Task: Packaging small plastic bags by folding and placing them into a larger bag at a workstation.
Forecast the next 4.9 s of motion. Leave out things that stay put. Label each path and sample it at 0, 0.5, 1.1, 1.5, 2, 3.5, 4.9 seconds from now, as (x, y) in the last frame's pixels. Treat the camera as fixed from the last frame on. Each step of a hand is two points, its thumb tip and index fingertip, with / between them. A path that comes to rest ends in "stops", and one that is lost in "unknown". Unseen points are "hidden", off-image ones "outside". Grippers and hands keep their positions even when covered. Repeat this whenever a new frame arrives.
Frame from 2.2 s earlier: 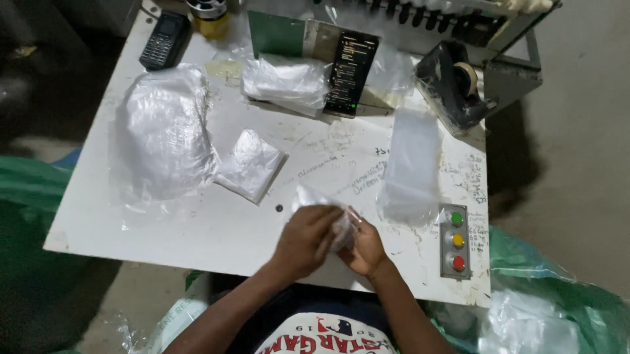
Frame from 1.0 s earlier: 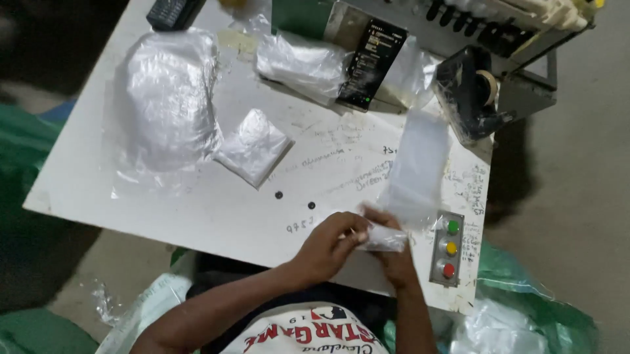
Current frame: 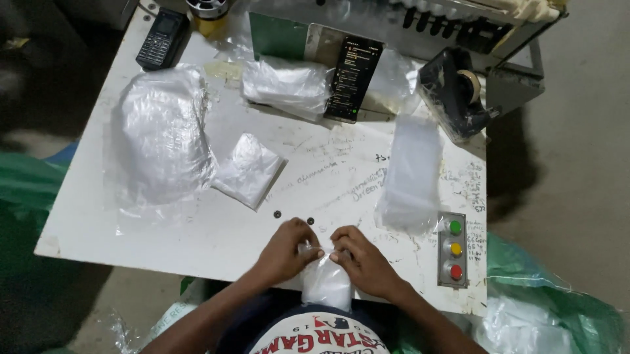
folded plastic bag packet: (326, 277) (313, 218) (327, 210) (340, 218) (350, 224) (286, 172) (286, 172)
stack of small clear bags: (411, 174) (411, 174) (411, 174) (411, 174) (411, 174) (367, 236) (368, 235)
left hand: (324, 252)/(315, 248) (304, 226)/(303, 223) (333, 229)/(330, 224) (346, 243)/(350, 247) (349, 224)/(346, 228) (376, 253)/(360, 230) (339, 239)/(359, 230)
right hand: (331, 254)/(331, 252) (514, 92)/(499, 101) (497, 133)/(500, 136) (475, 165)/(474, 163) (353, 217)/(355, 235) (361, 242)/(364, 236) (376, 252)/(369, 227)

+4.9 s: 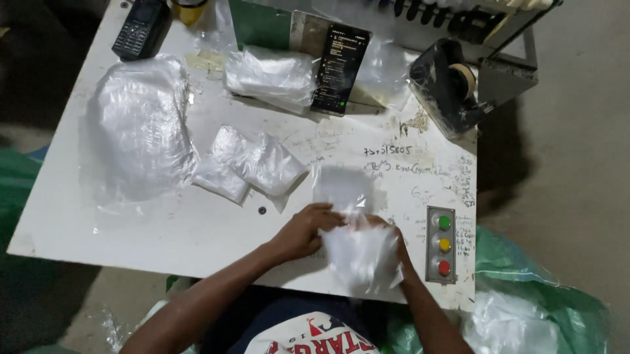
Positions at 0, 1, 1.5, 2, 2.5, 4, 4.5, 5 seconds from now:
stack of small clear bags: (356, 231) (341, 234) (353, 231) (452, 229) (370, 249) (366, 199) (337, 208) (342, 214)
single clear wrapper bag: hidden hidden (149, 195) (325, 228) (356, 220) (353, 199) (337, 207) (342, 213)
left hand: (326, 236)/(346, 227) (325, 225)/(323, 219) (122, 177)/(116, 179) (311, 214)/(329, 205) (338, 226)/(331, 214) (383, 235)/(382, 235) (368, 248)/(369, 227) (345, 247)/(345, 215)
right hand: (363, 249)/(357, 223) (337, 248)/(336, 239) (352, 240)/(360, 219) (451, 237)/(472, 239) (371, 269)/(370, 242) (383, 216)/(376, 208) (375, 215)/(358, 228) (324, 213)/(336, 179)

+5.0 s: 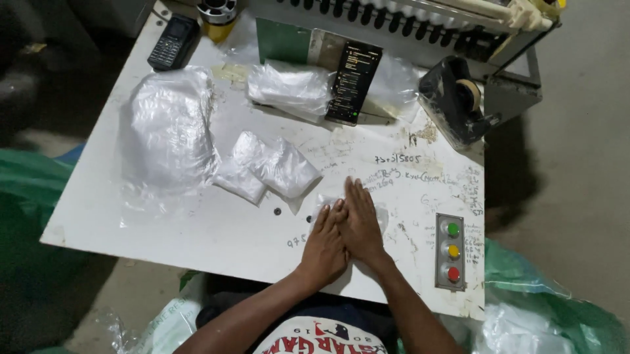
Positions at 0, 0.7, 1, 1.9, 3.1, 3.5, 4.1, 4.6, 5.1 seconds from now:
stack of small clear bags: (351, 213) (348, 257) (342, 271) (336, 215) (347, 214) (279, 182) (262, 159) stops
stack of small clear bags: hidden hidden hidden hidden hidden hidden (244, 31) (251, 25) (279, 138)
stack of small clear bags: hidden hidden hidden (394, 82) (394, 82) (394, 82) (393, 74) (386, 68) (418, 148)
single clear wrapper bag: (351, 213) (349, 256) (344, 269) (341, 212) (347, 213) (278, 180) hidden hidden hidden
left hand: (353, 246)/(353, 216) (340, 223)/(339, 217) (347, 239)/(346, 237) (331, 221)/(330, 215) (353, 226)/(350, 228) (272, 156)/(264, 144) outside/(230, 30) (245, 47)/(237, 29) (276, 142)/(256, 108)
right hand: (335, 211)/(346, 180) (375, 265)/(378, 241) (358, 243)/(356, 239) (521, 122)/(507, 123) (357, 220)/(361, 228) (315, 198)/(315, 179) (391, 64)/(406, 80) (387, 81)/(397, 76) (386, 210)/(397, 160)

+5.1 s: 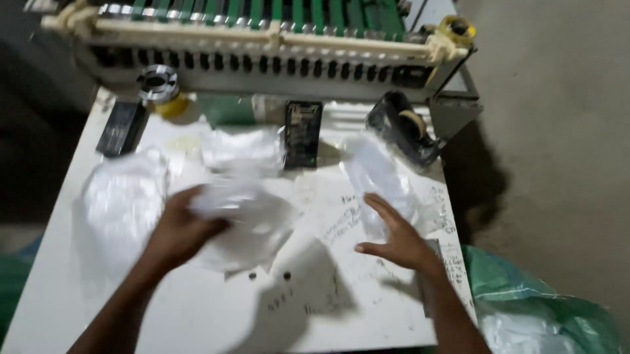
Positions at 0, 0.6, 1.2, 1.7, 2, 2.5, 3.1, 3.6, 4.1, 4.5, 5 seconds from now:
stack of small clear bags: (241, 211) (347, 260) (339, 251) (339, 258) (340, 273) (351, 274) (388, 276) (365, 288) (353, 299) (365, 285) (354, 250)
single clear wrapper bag: hidden hidden hidden hidden hidden (132, 279) (267, 272) (343, 280) (336, 286) (357, 272) (339, 245)
left hand: (238, 218)/(213, 187) (344, 269)/(332, 257) (328, 259)/(315, 253) (333, 262)/(318, 252) (330, 271)/(324, 263) (123, 250)/(106, 256) (258, 270)/(266, 263) (319, 256)/(329, 269) (337, 282)/(331, 278) (340, 276)/(349, 265) (373, 282)/(371, 282)
right hand: (362, 256)/(362, 202) (356, 274)/(355, 255) (347, 294)/(370, 244) (337, 263)/(339, 256) (339, 286)/(345, 271) (351, 281)/(356, 259) (391, 282)/(393, 268) (381, 308)/(367, 287) (375, 297)/(376, 291) (364, 294)/(362, 278) (374, 260)/(370, 259)

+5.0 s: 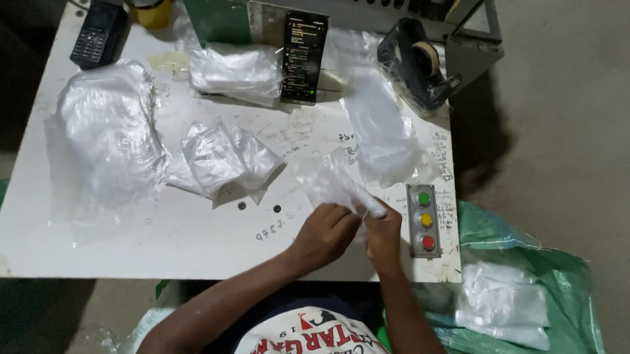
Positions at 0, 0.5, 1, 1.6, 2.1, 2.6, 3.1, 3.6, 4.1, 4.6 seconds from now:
stack of small clear bags: (345, 189) (323, 200) (315, 214) (367, 218) (319, 261) (317, 264) (296, 205) (298, 195) (313, 198) (235, 164)
single clear wrapper bag: (330, 183) (322, 200) (310, 213) (361, 216) (314, 258) (314, 261) (296, 200) (299, 189) (311, 196) (230, 162)
left hand: (360, 219)/(358, 219) (344, 246)/(351, 239) (314, 214)/(316, 187) (336, 219)/(335, 217) (313, 230)/(312, 219) (310, 242)/(304, 235) (288, 218)/(287, 211) (298, 207)/(298, 197) (327, 217)/(326, 209) (212, 159)/(200, 144)
right hand: (363, 201)/(359, 200) (350, 206)/(345, 225) (333, 181)/(337, 152) (351, 238)/(361, 204) (324, 232)/(324, 222) (325, 241)/(332, 244) (475, 74)/(461, 83) (462, 99)/(460, 105) (334, 201)/(342, 212) (375, 140)/(373, 135)

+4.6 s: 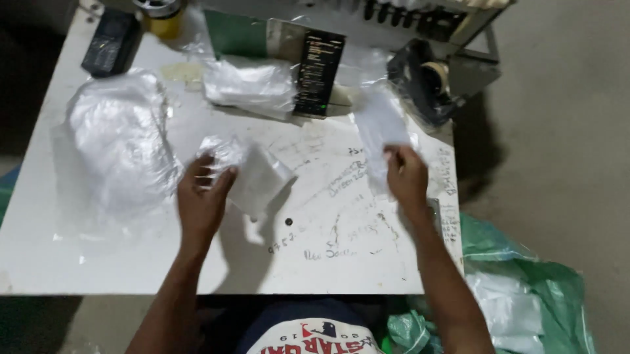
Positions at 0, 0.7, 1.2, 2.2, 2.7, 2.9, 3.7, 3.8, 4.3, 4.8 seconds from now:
stack of small clear bags: (386, 133) (381, 149) (346, 223) (349, 203) (347, 197) (345, 215) (343, 234) (338, 242) (484, 239) (409, 234)
single clear wrapper bag: hidden hidden hidden hidden hidden hidden (127, 213) (124, 210) (377, 230) (365, 216)
left hand: (231, 174)/(219, 158) (310, 212)/(288, 183) (348, 224)/(338, 221) (334, 228)/(333, 221) (331, 199)/(307, 184) (343, 212)/(334, 205) (91, 199)/(89, 200) (92, 203)/(90, 204) (352, 206)/(350, 215) (344, 214)/(341, 216)
right hand: (387, 157)/(384, 152) (373, 161)/(392, 151) (405, 218)/(402, 208) (366, 238)/(372, 220) (351, 207)/(352, 193) (350, 221)/(356, 201) (346, 244)/(345, 220) (343, 247)/(338, 226) (480, 247)/(489, 245) (414, 244)/(417, 225)

